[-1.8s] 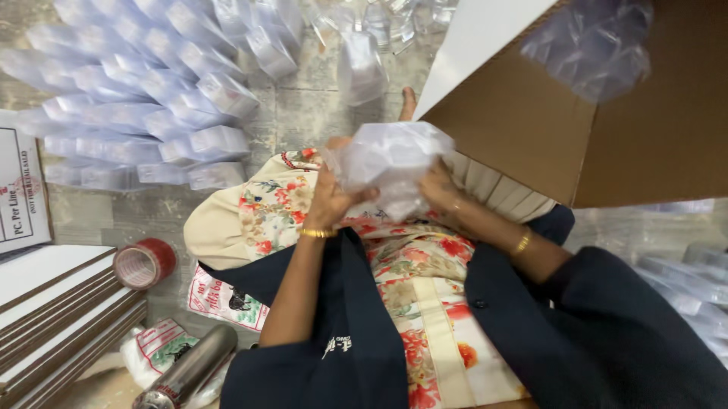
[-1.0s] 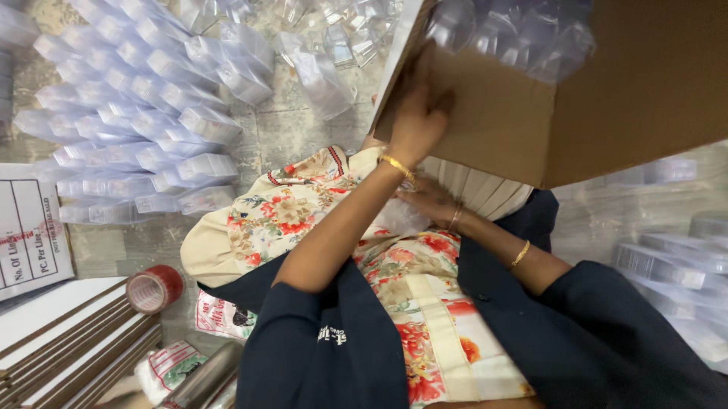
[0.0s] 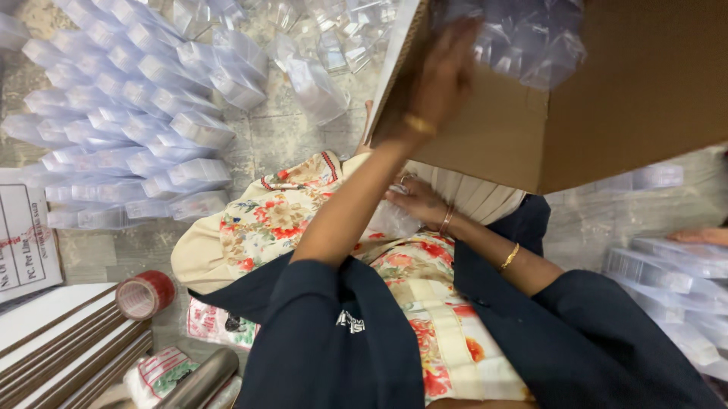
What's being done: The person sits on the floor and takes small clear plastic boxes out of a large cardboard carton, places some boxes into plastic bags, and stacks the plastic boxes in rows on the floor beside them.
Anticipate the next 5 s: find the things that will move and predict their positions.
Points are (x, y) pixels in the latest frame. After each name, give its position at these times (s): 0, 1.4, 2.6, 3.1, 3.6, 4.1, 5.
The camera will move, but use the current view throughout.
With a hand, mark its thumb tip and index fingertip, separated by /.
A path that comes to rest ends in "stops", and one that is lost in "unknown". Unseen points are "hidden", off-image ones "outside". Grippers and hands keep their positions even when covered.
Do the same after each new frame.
bagged stack of clear boxes: (315, 89) (405, 169) (447, 58) (447, 58) (447, 58) (447, 58) hidden
bunch of clear plastic bags: (395, 217) hidden (385, 237) (440, 123) (443, 118) (402, 208) (335, 187)
stack of clear plastic boxes: (238, 86) (238, 86) (238, 86) (238, 86) (238, 86) (243, 73) (257, 157)
left hand: (461, 64)/(482, 13) (393, 241)/(383, 180) (258, 93)/(241, 80) (310, 125)/(304, 115) (316, 125)/(305, 112) (273, 84)/(236, 69) (332, 186)/(310, 163)
right hand: (387, 196)/(382, 197) (391, 206)/(387, 202) (400, 226)/(384, 210) (445, 112)/(447, 93) (447, 103)/(453, 92) (418, 197)/(425, 153) (336, 161)/(341, 156)

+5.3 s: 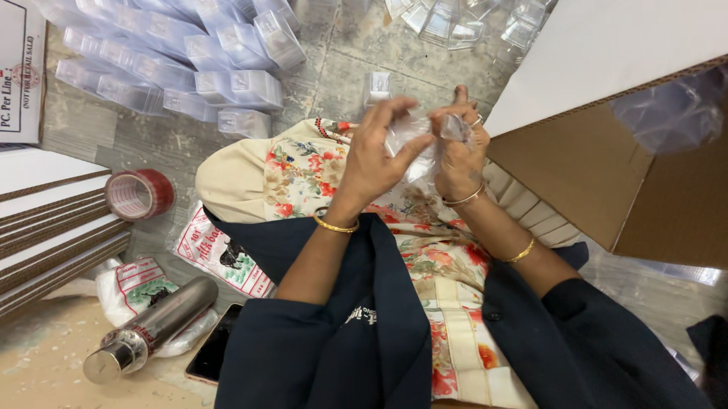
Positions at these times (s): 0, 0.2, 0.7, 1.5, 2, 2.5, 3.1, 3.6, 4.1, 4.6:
bunch of clear plastic bags: (419, 145) (419, 152) (416, 157) (392, 124) (404, 144) (411, 154) (421, 152) (413, 158) (453, 113) (453, 113)
stack of clear plastic boxes: (279, 40) (279, 40) (279, 40) (279, 40) (278, 28) (329, 52) (372, 81) (376, 78) stops
left hand: (423, 140)/(407, 112) (412, 118)/(403, 129) (405, 138)/(408, 139) (352, 76)/(345, 70) (280, 42)/(265, 3) (349, 66)/(315, 34) (381, 101)/(363, 46) (385, 125)/(380, 121) (350, 71)/(348, 61) (393, 105)/(388, 89)
right hand: (433, 116)/(436, 121) (424, 122)/(439, 116) (435, 108)/(425, 118) (398, 77)/(406, 58) (417, 116)/(457, 84) (423, 121)/(433, 102) (444, 108)/(460, 84) (455, 101)/(455, 92) (398, 61)/(399, 63) (399, 72)/(402, 73)

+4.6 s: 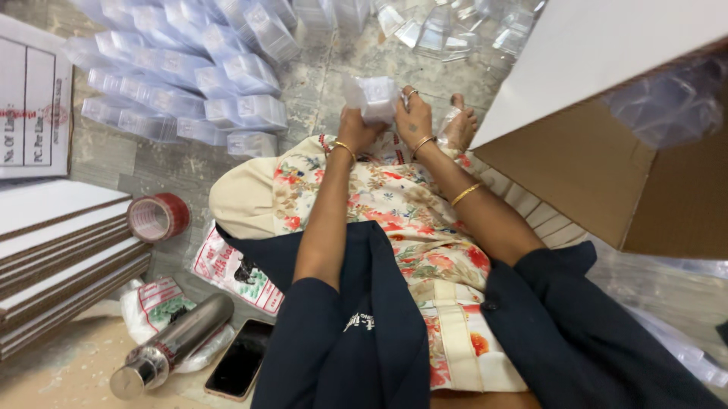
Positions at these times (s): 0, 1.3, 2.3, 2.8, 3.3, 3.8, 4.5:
bunch of clear plastic bags: (450, 123) (430, 137) (406, 152) (410, 154) (413, 145) (405, 151) (405, 159)
stack of clear plastic boxes: (377, 114) (713, 120) hidden hidden hidden hidden hidden
stack of clear plastic boxes: (377, 97) (715, 111) hidden hidden hidden hidden hidden
stack of clear plastic boxes: hidden (348, 4) (345, 10) (380, 92) (369, 101) stops
clear plastic bag: (373, 98) (701, 111) hidden hidden hidden hidden hidden
left hand: (392, 120)/(385, 106) (637, 165)/(661, 121) (339, 14)/outside (388, 92)/(394, 86) (409, 120)/(398, 121) (376, 113)/(384, 117) (394, 127)/(395, 129)
right hand: (394, 89)/(398, 90) (423, 127)/(458, 91) (423, 122)/(423, 116) (419, 128)/(445, 110) (425, 117)/(433, 113) (430, 113)/(427, 102) (426, 112)/(441, 94)

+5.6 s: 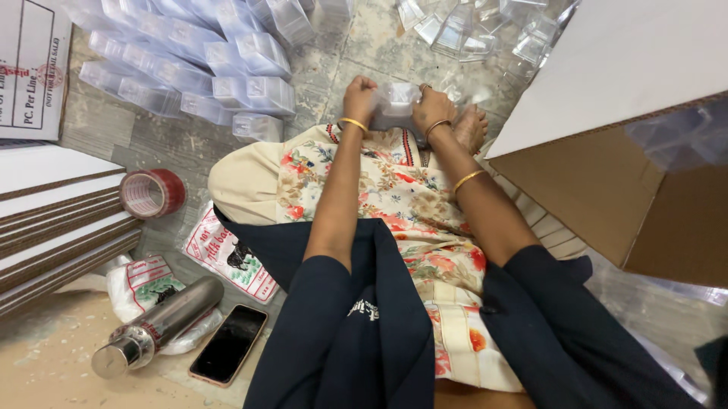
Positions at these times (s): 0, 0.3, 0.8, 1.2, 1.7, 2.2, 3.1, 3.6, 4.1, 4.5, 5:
bunch of clear plastic bags: (446, 108) (429, 122) (417, 127) (427, 136) (451, 142) (424, 163) (400, 99) hidden hidden hidden hidden
stack of clear plastic boxes: (398, 102) (398, 102) (398, 102) (398, 102) (398, 102) (398, 102) (398, 102) (439, 128) (682, 261) outside hidden
stack of clear plastic boxes: (270, 94) (270, 94) (330, 78) (346, 69) (392, 89) (398, 88) (398, 88) (427, 118) (701, 178) outside hidden
left hand: (381, 78)/(379, 71) (313, 68)/(275, 49) (344, 81)/(314, 52) (364, 78)/(326, 49) (403, 110)/(386, 52) (415, 138)/(412, 135) (372, 98)/(368, 70) (413, 123)/(409, 87) (538, 256)/(557, 198) (671, 135)/(690, 87) (529, 187)/(547, 171)
right hand: (411, 93)/(417, 81) (432, 98)/(428, 80) (430, 121)/(434, 105) (442, 129)/(455, 120) (472, 117)/(459, 127) (454, 118)/(435, 127) (418, 90)/(413, 87) (429, 128)/(459, 101) (432, 168)/(451, 136) (425, 159)/(436, 135) (450, 220)/(454, 209)

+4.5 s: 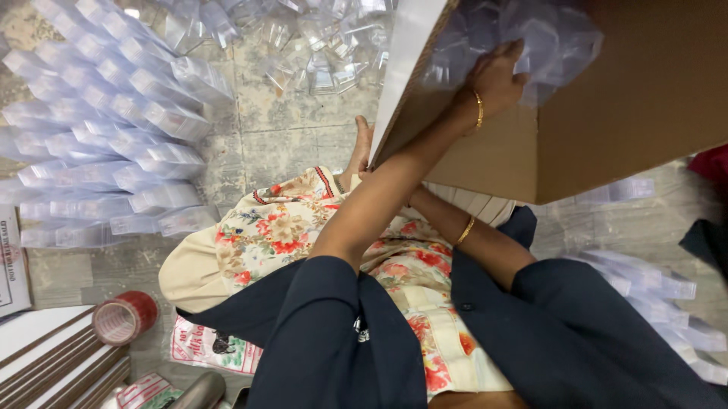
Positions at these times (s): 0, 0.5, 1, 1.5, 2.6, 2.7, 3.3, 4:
stack of clear plastic boxes: hidden hidden (597, 282) (587, 273) (533, 269) (522, 281) (225, 174) (190, 160)
stack of clear plastic boxes: hidden hidden (614, 195) (614, 195) (614, 195) (614, 195) (614, 195) (615, 214)
left hand: (533, 70)/(526, 27) (427, 166)/(433, 146) (330, 199)/(334, 193) (325, 198)/(329, 192) (469, 302)/(498, 276) (475, 300)/(513, 274) (238, 174)/(190, 167) (206, 162)/(168, 190)
right hand: (354, 181)/(353, 156) (396, 224)/(395, 212) (530, 235)/(548, 223) (550, 282)/(562, 251) (524, 215)/(500, 222) (510, 220)/(485, 223) (560, 219)/(584, 209) (574, 198)/(582, 190)

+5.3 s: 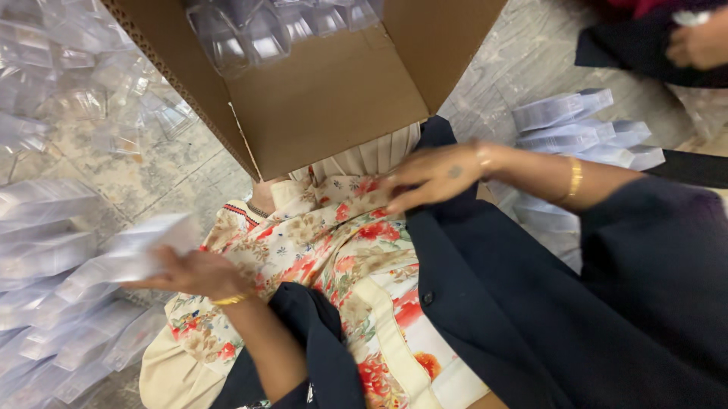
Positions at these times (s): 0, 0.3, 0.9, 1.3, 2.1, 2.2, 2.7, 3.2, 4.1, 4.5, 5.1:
stack of clear plastic boxes: (150, 247) (123, 251) (101, 244) (81, 278) (81, 278) (81, 278) (81, 278) hidden hidden hidden hidden
stack of clear plastic boxes: (547, 111) (547, 111) (558, 103) (521, 118) (226, 243) (146, 267) (104, 296) (101, 298) (101, 298) hidden hidden
stack of clear plastic boxes: (591, 100) (591, 100) (591, 100) (591, 100) (591, 100) (591, 100) (548, 111) (507, 100) (149, 238) (114, 271) (113, 273)
left hand: (160, 249)/(124, 264) (131, 232)/(89, 267) (103, 229)/(102, 273) (123, 243)/(103, 269) (251, 244)/(199, 251) (169, 255)/(132, 279) (114, 274)/(92, 328) (148, 257)/(124, 277) (188, 231)/(142, 245) (137, 252)/(110, 292) (153, 251)/(142, 282)
right hand: (396, 208)/(389, 202) (483, 136)/(487, 118) (517, 122)/(504, 107) (490, 125)/(476, 107) (444, 163)/(443, 168) (485, 129)/(497, 121) (547, 128)/(528, 102) (493, 107)/(476, 92) (356, 203)/(348, 194) (507, 153)/(505, 124) (515, 167)/(505, 132)

